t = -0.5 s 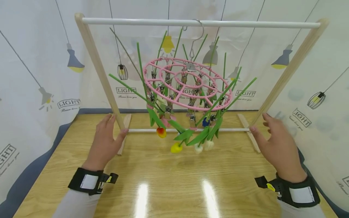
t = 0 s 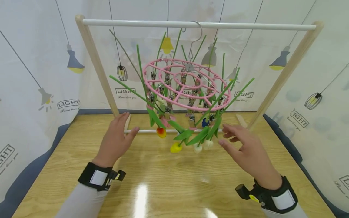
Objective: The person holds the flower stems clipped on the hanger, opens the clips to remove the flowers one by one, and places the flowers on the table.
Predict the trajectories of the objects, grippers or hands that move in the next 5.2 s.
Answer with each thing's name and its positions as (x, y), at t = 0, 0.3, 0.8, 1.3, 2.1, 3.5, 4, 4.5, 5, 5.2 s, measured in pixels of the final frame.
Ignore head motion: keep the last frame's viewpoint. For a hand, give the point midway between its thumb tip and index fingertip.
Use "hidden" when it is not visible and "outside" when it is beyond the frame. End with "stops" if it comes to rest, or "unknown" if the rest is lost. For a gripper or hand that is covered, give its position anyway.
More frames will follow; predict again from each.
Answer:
yellow tulip: (195, 128) (195, 128) (193, 129) (193, 129) (193, 130) (200, 123) (199, 122) (197, 123) stops
left hand: (136, 120) (139, 119) (138, 119) (138, 120) (148, 127) (195, 118) (194, 119) stops
right hand: (219, 132) (201, 135) (190, 131) (189, 133) (191, 133) (190, 132) (189, 132) (185, 133) (187, 136) (187, 136)

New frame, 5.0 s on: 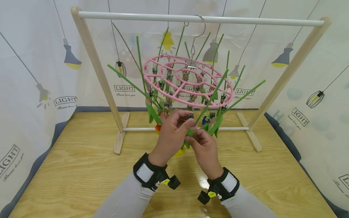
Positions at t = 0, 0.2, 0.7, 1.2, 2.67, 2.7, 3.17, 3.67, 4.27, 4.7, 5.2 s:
yellow tulip: (197, 123) (198, 123) (199, 122) (201, 125) (271, 104) (275, 103) (290, 102) (272, 124) (270, 138) stops
right hand: (188, 135) (188, 135) (188, 136) (191, 136) (259, 115) (262, 114) (281, 111) (270, 130) (272, 142) stops

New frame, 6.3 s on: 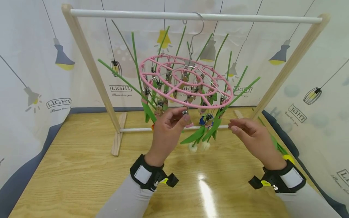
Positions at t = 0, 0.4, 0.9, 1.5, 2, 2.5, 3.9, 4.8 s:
left hand: (188, 114) (190, 115) (189, 114) (188, 114) (187, 112) (186, 112) (204, 121) (202, 123)
right hand: (229, 124) (215, 126) (205, 130) (200, 133) (201, 133) (201, 133) (198, 138) (196, 139)

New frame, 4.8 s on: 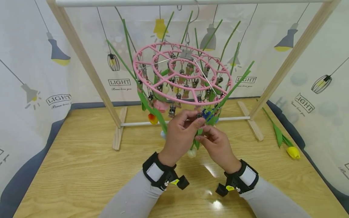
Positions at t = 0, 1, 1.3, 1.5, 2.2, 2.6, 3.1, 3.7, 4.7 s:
white tulip: (206, 123) (207, 128) (208, 128) (215, 128) hidden (260, 115) (279, 105) (267, 127) (261, 137)
right hand: (196, 134) (199, 134) (200, 135) (205, 135) (237, 121) (258, 110) (272, 108) (266, 125) (264, 133)

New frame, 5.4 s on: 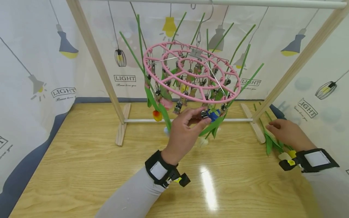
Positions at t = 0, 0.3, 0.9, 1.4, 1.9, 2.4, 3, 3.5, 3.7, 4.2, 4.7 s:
white tulip: (219, 120) (219, 120) (219, 120) (219, 122) (219, 123) (217, 126) (216, 124) (212, 128) stops
right hand: (263, 124) (247, 122) (217, 120) (212, 125) (211, 126) (209, 130) (205, 133) (200, 136) stops

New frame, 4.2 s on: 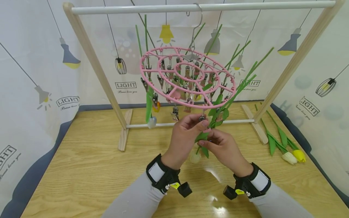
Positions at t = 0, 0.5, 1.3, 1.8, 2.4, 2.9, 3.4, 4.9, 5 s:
white tulip: (210, 129) (210, 129) (209, 130) (209, 131) (218, 126) (250, 112) (282, 101) (261, 129) (260, 129)
right hand: (200, 138) (199, 139) (201, 140) (202, 141) (212, 133) (240, 124) (271, 110) (261, 130) (260, 131)

